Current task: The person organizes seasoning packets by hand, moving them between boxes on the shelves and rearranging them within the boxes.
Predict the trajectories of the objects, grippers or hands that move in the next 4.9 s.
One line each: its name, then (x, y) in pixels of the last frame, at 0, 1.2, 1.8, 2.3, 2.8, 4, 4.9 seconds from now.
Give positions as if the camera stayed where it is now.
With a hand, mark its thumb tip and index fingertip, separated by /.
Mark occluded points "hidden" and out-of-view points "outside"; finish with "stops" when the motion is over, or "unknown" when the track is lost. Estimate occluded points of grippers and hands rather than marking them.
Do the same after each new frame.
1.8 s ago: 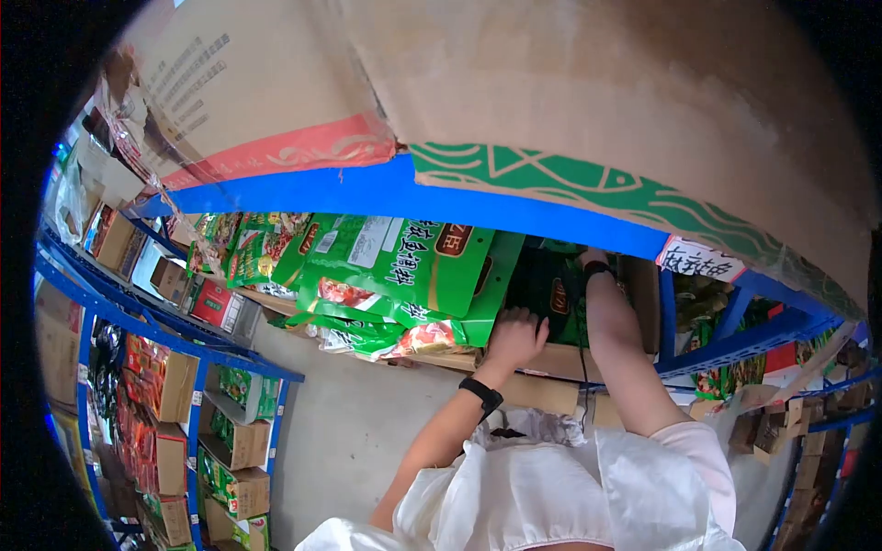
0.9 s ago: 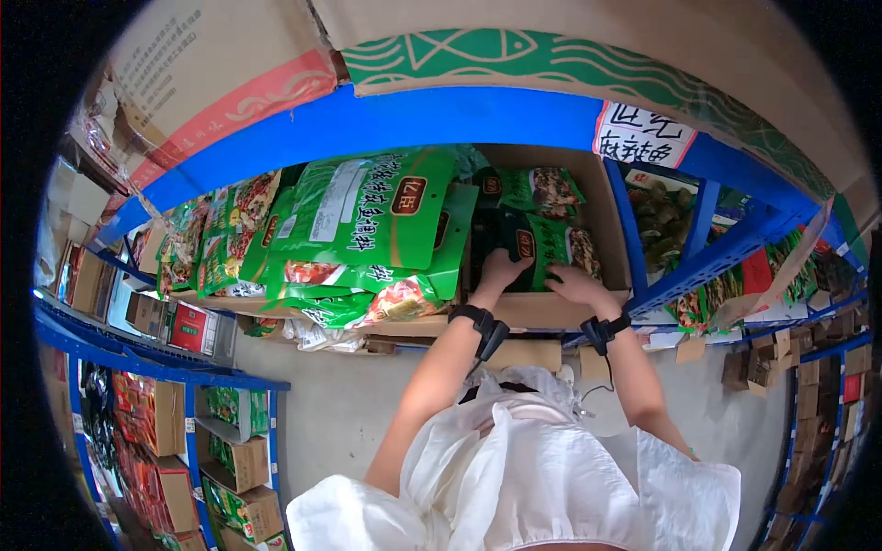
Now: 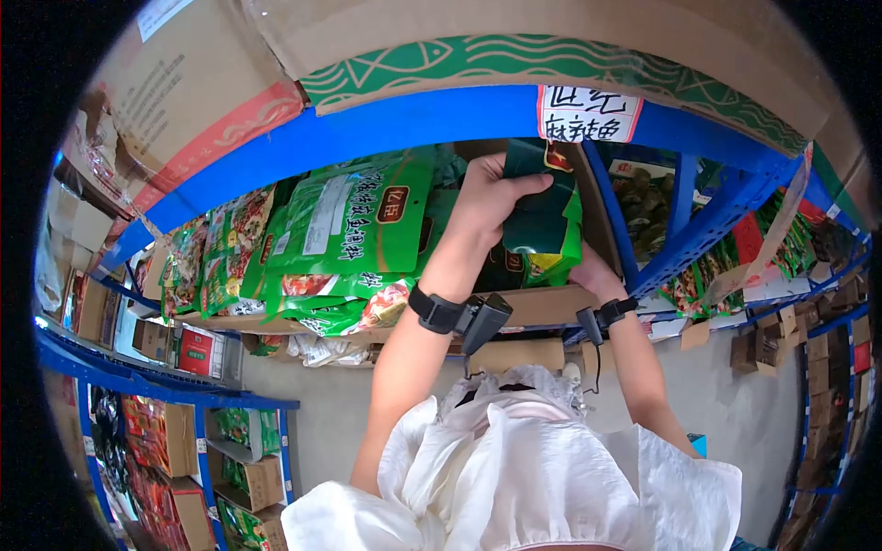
green fish seasoning packet: (546, 200) (530, 223) (542, 223) (543, 217) (565, 214) (510, 198) (503, 188)
left hand: (551, 182)/(552, 167) (531, 251)/(519, 229) (549, 255)/(544, 236) (557, 254)/(550, 235) (583, 252)/(575, 234) (518, 269)/(504, 265) (501, 276)/(491, 271)
right hand: (570, 231)/(547, 235) (593, 247)/(600, 231) (612, 248)/(618, 231) (594, 277)/(593, 268) (605, 261)/(589, 246) (532, 178)/(534, 186) (528, 229)/(517, 215)

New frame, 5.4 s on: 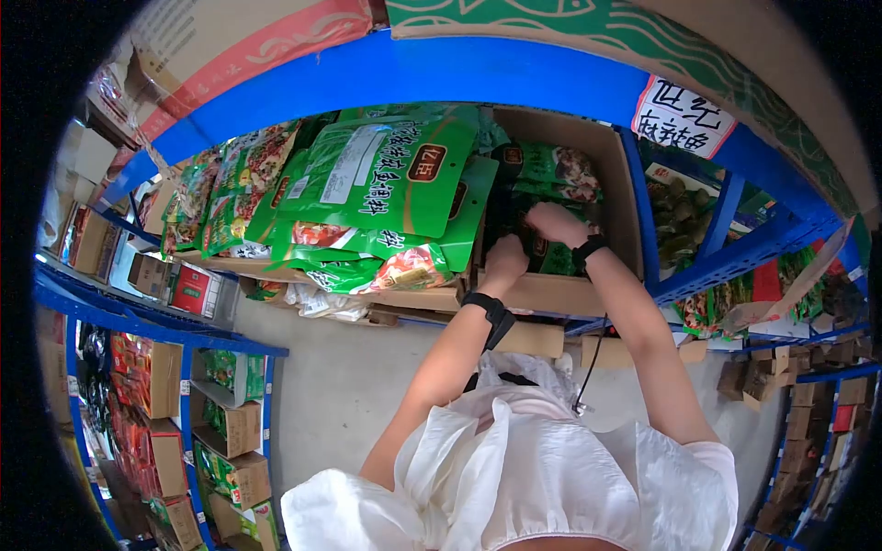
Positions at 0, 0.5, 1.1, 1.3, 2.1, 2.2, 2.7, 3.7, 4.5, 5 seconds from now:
green fish seasoning packet: (551, 248) (548, 242) (594, 224) (605, 201) (555, 183) (548, 187) (548, 193) hidden hidden (561, 203)
left hand: (523, 256)/(514, 249) (525, 250)/(513, 247) (606, 207)/(592, 205) (637, 190)/(618, 192) (533, 175)/(534, 177) (536, 196)/(537, 199) (546, 216)/(538, 219) (539, 181)/(538, 183) (530, 194)/(529, 177) (554, 198)/(553, 188)
right hand: (541, 228)/(536, 224) (530, 212)/(521, 201) (586, 260)/(608, 224) (596, 251)/(619, 226) (583, 181)/(580, 166) (573, 183)/(572, 172) (576, 194)/(585, 182) (577, 184)/(583, 179) (583, 190)/(582, 190) (585, 204)/(586, 209)

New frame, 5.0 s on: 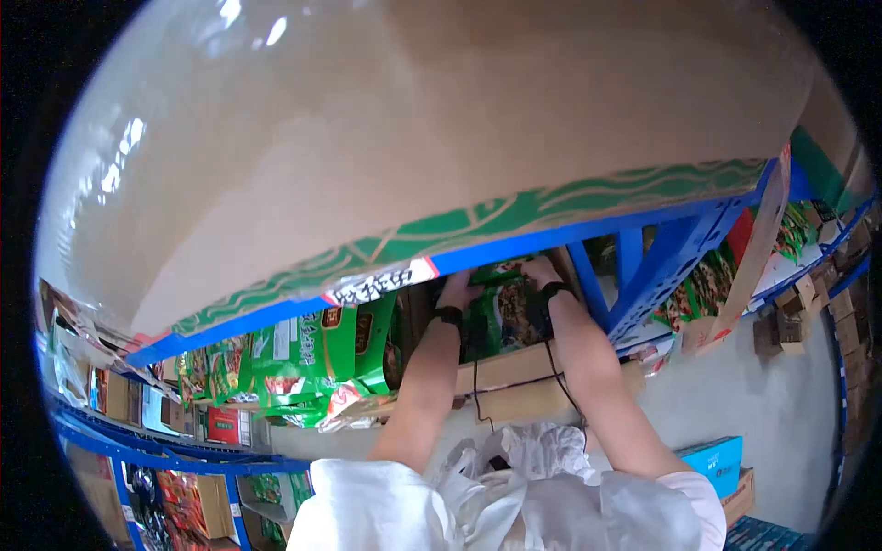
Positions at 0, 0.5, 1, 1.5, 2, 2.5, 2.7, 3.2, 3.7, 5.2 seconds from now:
green fish seasoning packet: (496, 273) (480, 261) (480, 261) (480, 261) (477, 262) (479, 267) (478, 268) (478, 281) (479, 319) (506, 322)
left hand: (481, 275)/(480, 263) (477, 336)/(466, 331) (486, 347)/(478, 349) (482, 346)/(477, 347) (481, 345)/(475, 345) (481, 342)/(474, 344) (482, 342)/(473, 344) (475, 342)/(464, 326) (490, 345)/(479, 358) (491, 350)/(487, 351)
right hand: (520, 263)/(525, 266) (529, 302)/(539, 299) (525, 307)/(535, 305) (524, 275)/(531, 274) (520, 253)/(532, 248) (517, 263)/(527, 264) (516, 260)/(525, 265) (532, 290)/(539, 290) (509, 266)/(518, 259) (657, 410)/(654, 404)

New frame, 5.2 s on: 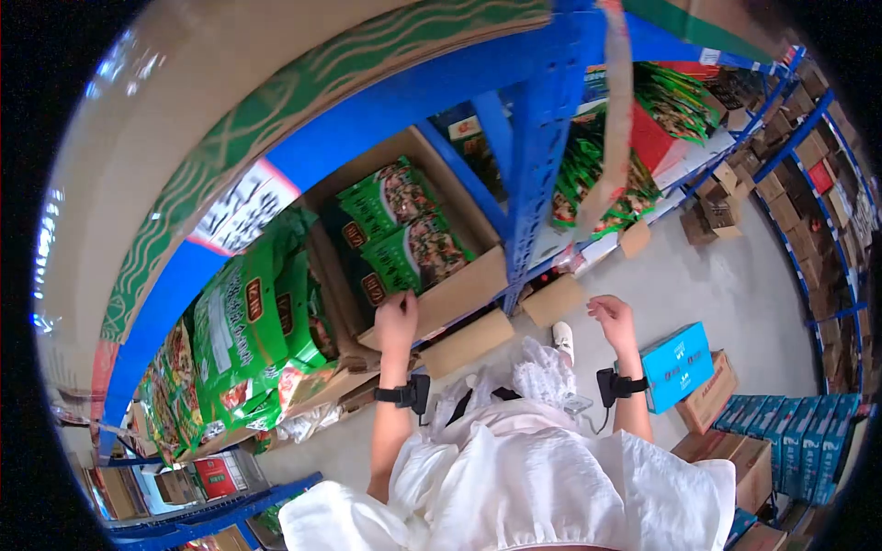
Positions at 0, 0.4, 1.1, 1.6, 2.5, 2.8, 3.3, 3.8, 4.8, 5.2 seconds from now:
green fish seasoning packet: hidden hidden (644, 164) (654, 161) (692, 177) (692, 200) (679, 276) (652, 361) (376, 255) (375, 207)
left hand: (409, 292)/(408, 296) (521, 267)/(514, 279) (622, 231)/(614, 244) (624, 189)/(627, 196) (645, 165)/(647, 169) (636, 213)/(634, 209) (594, 310)/(585, 301) (545, 370)/(529, 357) (391, 233)/(391, 227) (369, 200)/(374, 203)
right hand: (595, 305)/(591, 301) (648, 232)/(651, 224) (641, 183)/(648, 162) (656, 162)/(653, 150) (688, 223)/(680, 202) (701, 242)/(692, 224) (674, 289)/(661, 287) (638, 318)/(619, 321) (456, 260)/(451, 233) (414, 200)/(411, 189)

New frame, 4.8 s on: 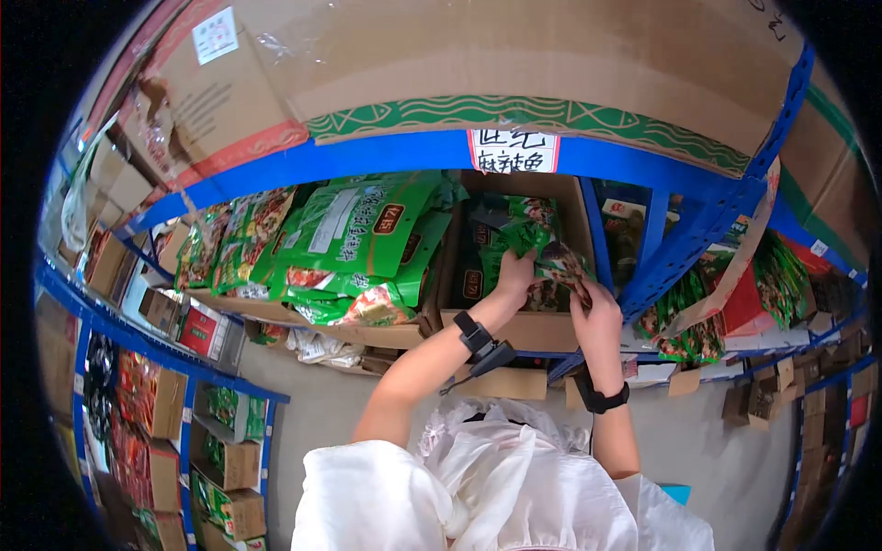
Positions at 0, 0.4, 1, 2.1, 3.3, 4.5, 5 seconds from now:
green fish seasoning packet: (531, 252) (530, 223) (505, 240) (508, 276) (521, 278) stops
green fish seasoning packet: hidden hidden hidden hidden (715, 330) (739, 310) (672, 413)
left hand: (534, 247)/(534, 243) (521, 213)/(521, 218) (485, 237)/(477, 234) (510, 299)/(498, 299) (586, 317)/(572, 329) (724, 316)/(716, 335) (665, 398)/(672, 412)
right hand: (576, 296)/(584, 275) (556, 236)/(558, 227) (544, 271)/(546, 274) (554, 301)/(554, 292) (701, 359)/(708, 352) (770, 334)/(768, 332) (740, 420)/(735, 410)

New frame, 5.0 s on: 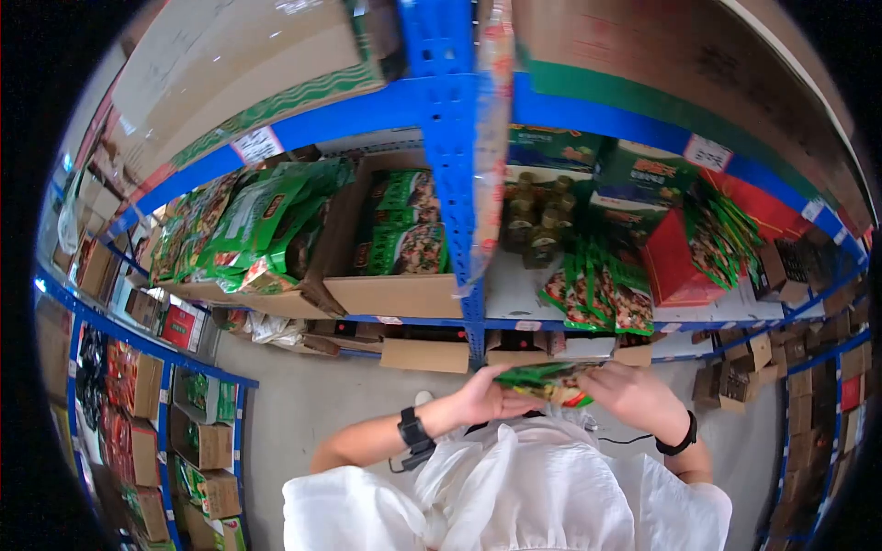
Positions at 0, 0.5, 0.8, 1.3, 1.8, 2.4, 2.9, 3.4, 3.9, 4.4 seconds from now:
green fish seasoning packet: (544, 382) (397, 340) (385, 305) (367, 292) (410, 222) (420, 244) (399, 249) stops
left hand: (514, 359)/(535, 379) (338, 348)/(352, 341) (326, 298)/(336, 285) (314, 282)/(323, 272) (367, 227)/(360, 231) (379, 216)/(386, 221) (350, 255)/(356, 268) (382, 293)/(370, 285) (401, 285)/(397, 272) (464, 317)/(456, 320)
right hand: (603, 394)/(590, 379) (403, 364)/(381, 347) (388, 348)/(366, 319) (366, 331)/(352, 292) (402, 256)/(396, 225) (426, 216)/(428, 220) (402, 268)/(418, 275) (398, 274)/(418, 282) (539, 342)/(542, 339) (615, 320)/(629, 297)

